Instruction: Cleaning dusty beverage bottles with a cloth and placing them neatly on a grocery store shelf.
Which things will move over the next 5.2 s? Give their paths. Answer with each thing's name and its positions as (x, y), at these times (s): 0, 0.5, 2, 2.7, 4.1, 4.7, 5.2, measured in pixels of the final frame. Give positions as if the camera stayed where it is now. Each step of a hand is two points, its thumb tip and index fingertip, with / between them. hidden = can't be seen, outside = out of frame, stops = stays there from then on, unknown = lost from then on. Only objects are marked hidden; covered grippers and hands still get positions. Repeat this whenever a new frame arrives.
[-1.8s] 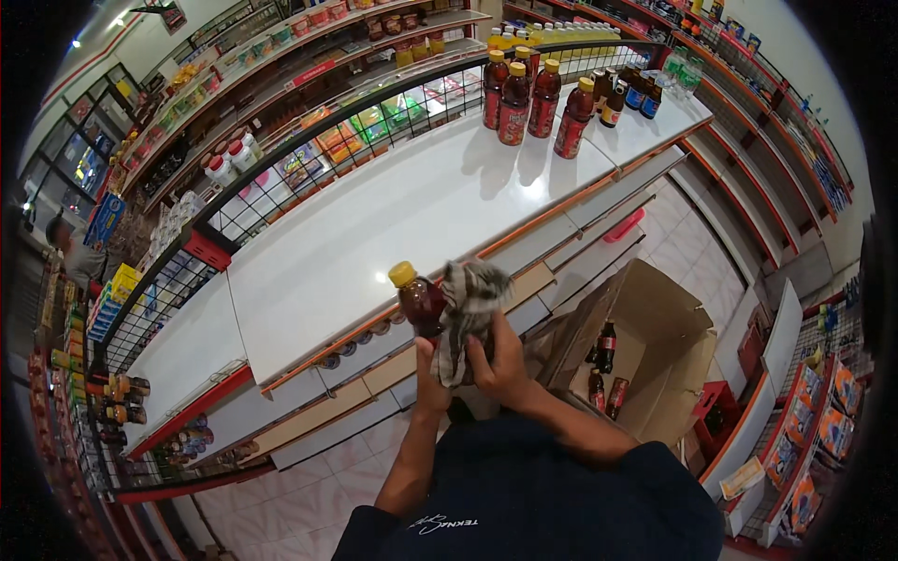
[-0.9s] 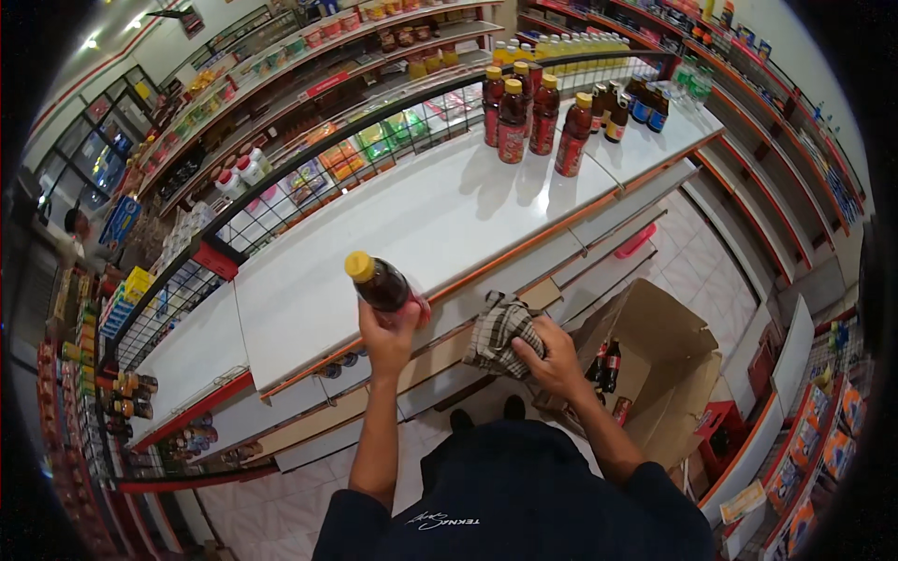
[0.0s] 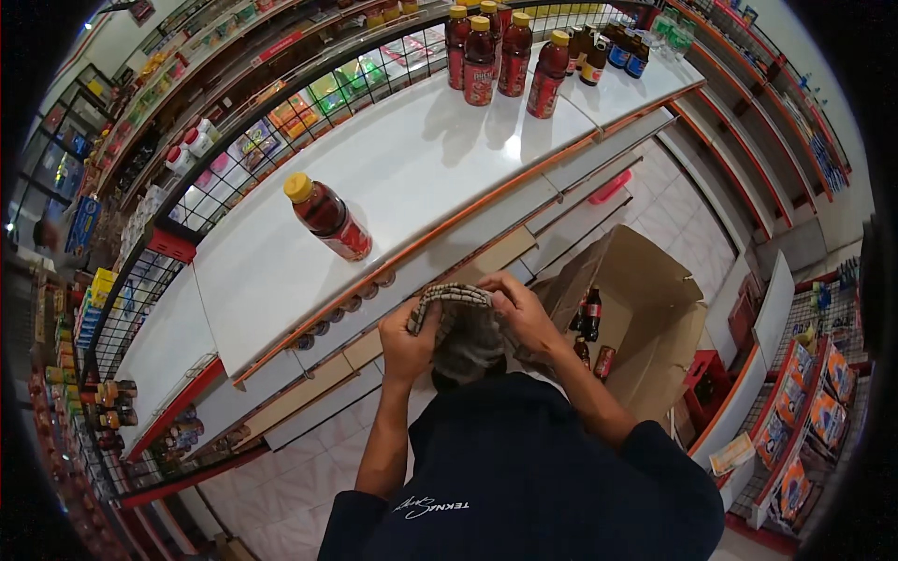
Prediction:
yellow-capped tea bottle with red label: (331, 220) (331, 220) (336, 213) (479, 307) (420, 368) (444, 315) (534, 312)
checkered cloth: (460, 323) (489, 313) (488, 291) (518, 308) (373, 309) (462, 299) (550, 340)
left hand: (437, 308)/(435, 307) (458, 323)/(456, 293) (370, 231)/(333, 215) (489, 341)/(471, 305) (406, 355)/(415, 334) (442, 358)/(466, 318) (525, 345)/(516, 318)
right hand: (489, 290)/(483, 297) (500, 288)/(499, 276) (496, 287)/(493, 268) (554, 303)/(518, 267) (378, 359)/(363, 330) (469, 356)/(468, 293) (538, 380)/(552, 342)

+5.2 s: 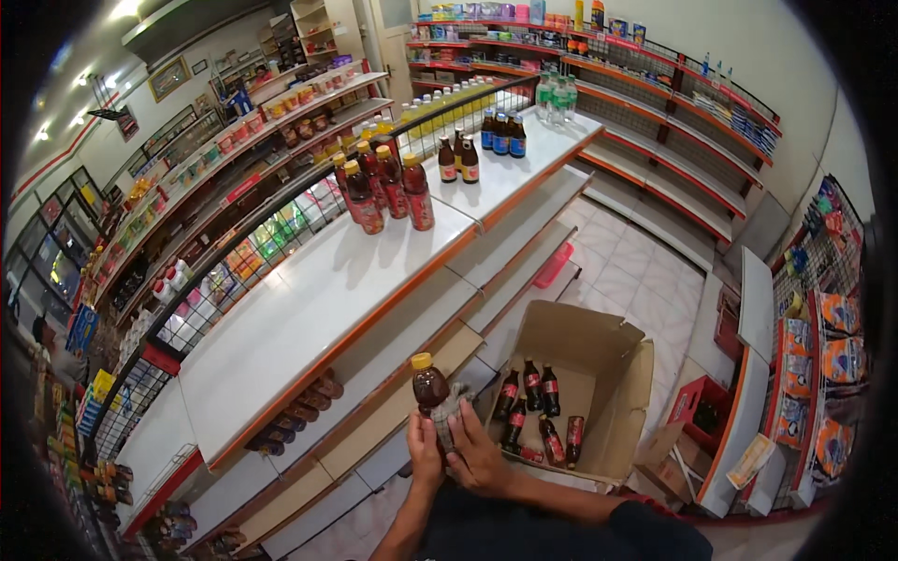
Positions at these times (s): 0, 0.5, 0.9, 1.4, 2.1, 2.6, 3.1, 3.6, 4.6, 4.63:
yellow-capped tea bottle with red label: (432, 394) (433, 402) (435, 404) (450, 399) (433, 397) (431, 401) (423, 397) (437, 397) stops
checkered cloth: (450, 415) (460, 426) (463, 420) (472, 414) (454, 433) (457, 435) (446, 426) (460, 421) (457, 411) (457, 412)
left hand: (429, 423)/(429, 404) (421, 421)/(430, 396) (432, 425)/(437, 401) (437, 418)/(447, 395) (430, 413)/(429, 393) (411, 410)/(424, 394) (422, 415)/(419, 394) (437, 418)/(435, 390) (439, 412)/(438, 397) (444, 415)/(440, 399)
right hand: (450, 452)/(449, 416) (462, 455)/(463, 415) (468, 443)/(468, 402) (470, 431)/(478, 387) (461, 450)/(459, 408) (463, 444)/(458, 409) (457, 434)/(455, 392) (465, 425)/(467, 381) (462, 422)/(454, 387) (464, 416)/(455, 381)

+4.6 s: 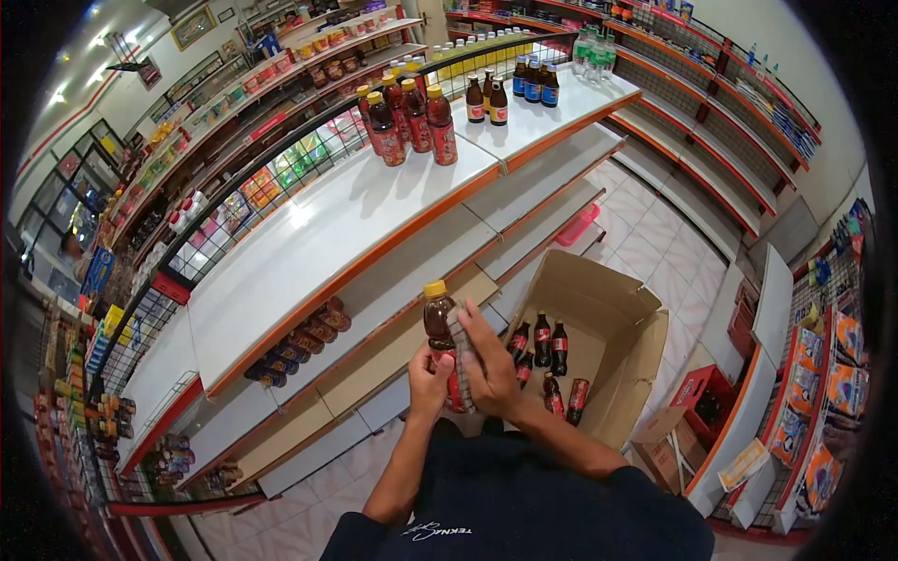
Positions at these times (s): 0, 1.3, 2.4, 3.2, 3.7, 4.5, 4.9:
yellow-capped tea bottle with red label: (443, 332) (338, 305) (337, 301) (394, 276) (393, 265) (395, 280) (387, 284)
checkered cloth: (460, 348) (395, 308) (332, 296) (389, 296) (396, 287) (402, 273) (395, 295)
left hand: (447, 351)/(446, 336) (336, 307)/(330, 287) (316, 313)/(336, 297) (372, 281)/(397, 284) (373, 268)/(397, 267) (383, 283)/(401, 274) (369, 280)/(397, 281)
right hand: (467, 354)/(462, 314) (396, 304)/(400, 280) (329, 294)/(341, 250) (378, 329)/(390, 280) (387, 313)/(401, 266) (395, 289)/(408, 245) (387, 328)/(392, 285)

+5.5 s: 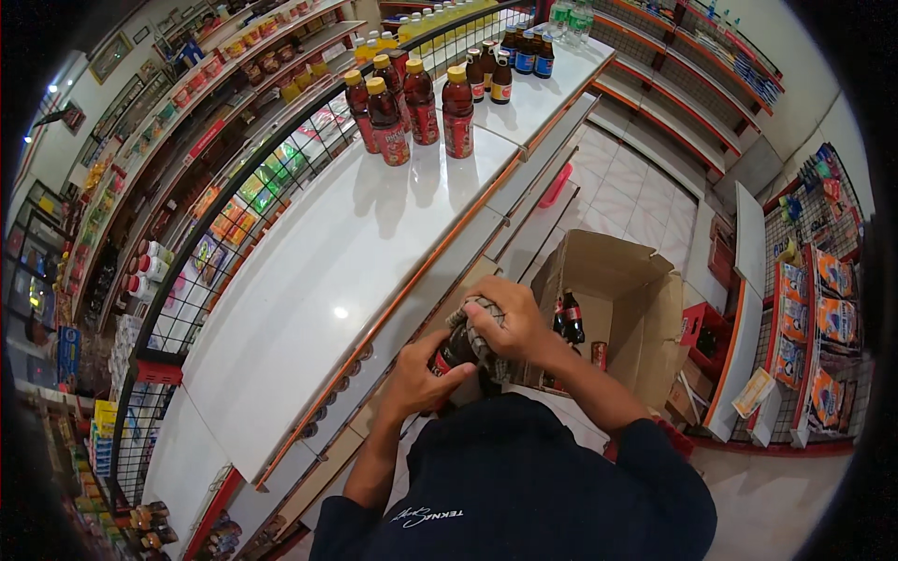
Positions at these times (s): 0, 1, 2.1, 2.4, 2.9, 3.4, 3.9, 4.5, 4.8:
yellow-capped tea bottle with red label: (449, 358) (406, 207) (413, 170) (414, 154) (413, 136) stops
checkered cloth: (481, 341) (452, 295) (447, 270) (448, 262) (447, 246) (483, 273) (571, 381) (591, 382) (557, 402)
left hand: (473, 369)/(455, 337) (405, 218)/(394, 193) (405, 207)/(396, 190) (420, 204)/(400, 183) (421, 183)/(398, 169) (426, 215)/(404, 193) (523, 370)/(523, 353) (528, 374)/(539, 346) (526, 381)/(535, 358)
right hand: (471, 310)/(469, 303) (430, 270)/(437, 220) (428, 243)/(430, 214) (425, 235)/(427, 205) (419, 216)/(429, 179) (496, 231)/(485, 226) (590, 357)/(580, 358) (588, 351)/(594, 359) (564, 385)/(571, 385)

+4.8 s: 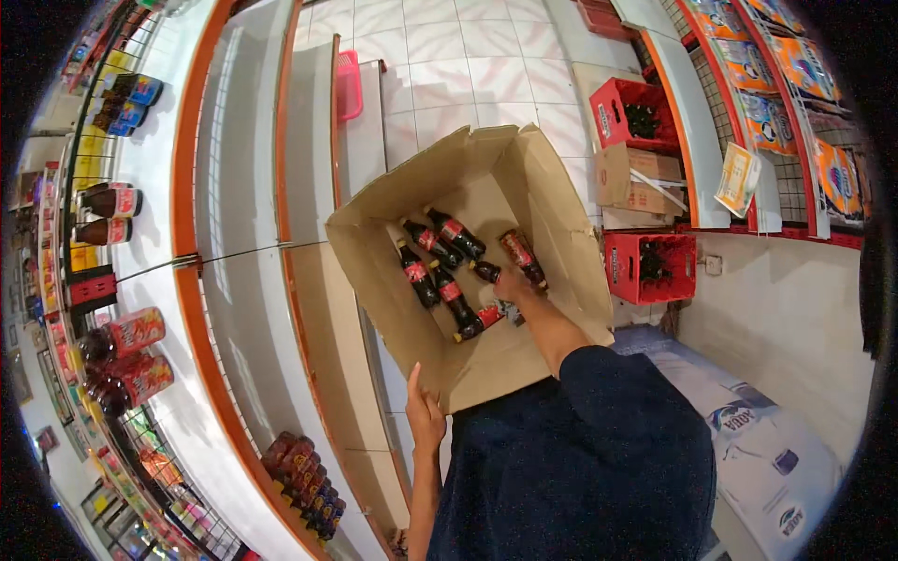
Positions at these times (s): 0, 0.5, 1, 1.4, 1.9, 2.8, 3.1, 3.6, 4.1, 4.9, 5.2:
checkered cloth: (505, 307) (524, 297) (504, 303) (473, 438) (421, 487) (419, 546) outside (392, 558) (392, 527) (376, 478) (382, 452)
yellow-capped tea bottle with red label: (491, 273) (482, 292) (444, 298) (402, 449) (424, 496) (426, 552) outside (419, 537) (367, 511) (346, 469) (347, 448)
left hand: (426, 393)/(417, 364) (421, 406)/(412, 379) (430, 388)/(401, 372) (413, 440)/(383, 406) (426, 469)/(402, 452) (433, 524)/(414, 512) outside/(392, 539) (408, 529)/(387, 509) (359, 520)/(364, 486) (353, 481)/(337, 457) (348, 468)/(336, 432)
right hand: (499, 288)/(508, 277) (493, 296)/(492, 278) (469, 309)/(460, 281) (433, 454)/(404, 424) (389, 482)/(378, 469) (385, 554)/(384, 544) outside (414, 560)/(381, 559) (421, 536)/(391, 539) (400, 500)/(363, 481) (407, 477)/(370, 467)

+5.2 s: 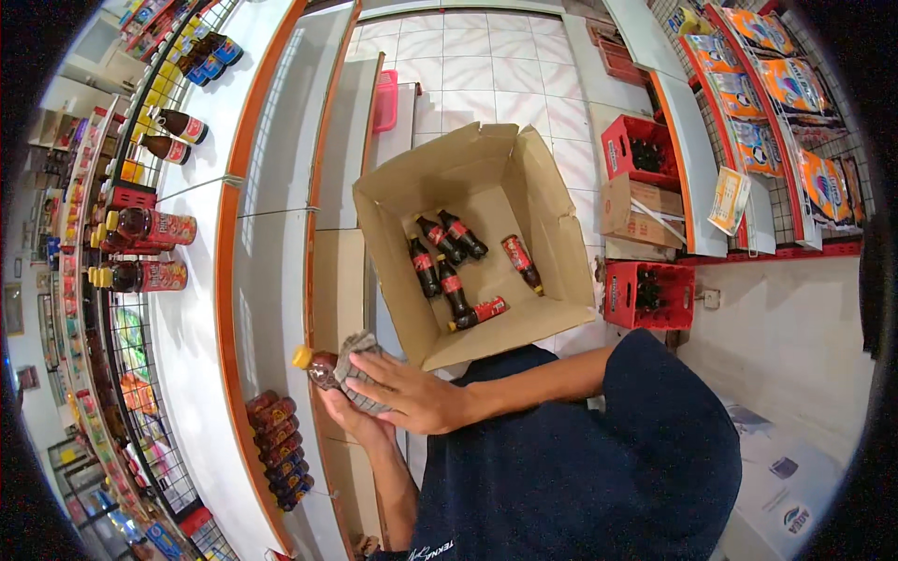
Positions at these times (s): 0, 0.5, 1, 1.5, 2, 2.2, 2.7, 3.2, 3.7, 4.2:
checkered cloth: (365, 373) (389, 371) (332, 396) (295, 432) (296, 413) (300, 385) (229, 321) (224, 300) (225, 299) (274, 352)
yellow-capped tea bottle with red label: (333, 373) (349, 350) (304, 373) (288, 400) (287, 387) (273, 380) (198, 333) (195, 316) (198, 315) (267, 326)
left hand: (327, 391)/(327, 362) (323, 369)/(330, 337) (292, 388)/(290, 365) (288, 414)/(291, 390) (298, 390)/(285, 366) (285, 382)/(272, 362) (206, 326)/(192, 315) (196, 308)/(195, 300) (201, 308)/(197, 303) (259, 346)/(264, 319)
right hand: (383, 413)/(350, 378) (405, 409)/(373, 369) (359, 422)/(319, 390) (325, 452)/(278, 423) (300, 412)/(271, 377) (292, 389)/(269, 362) (225, 231)/(216, 211) (204, 220)/(207, 207) (206, 228)/(204, 219) (292, 369)/(260, 332)

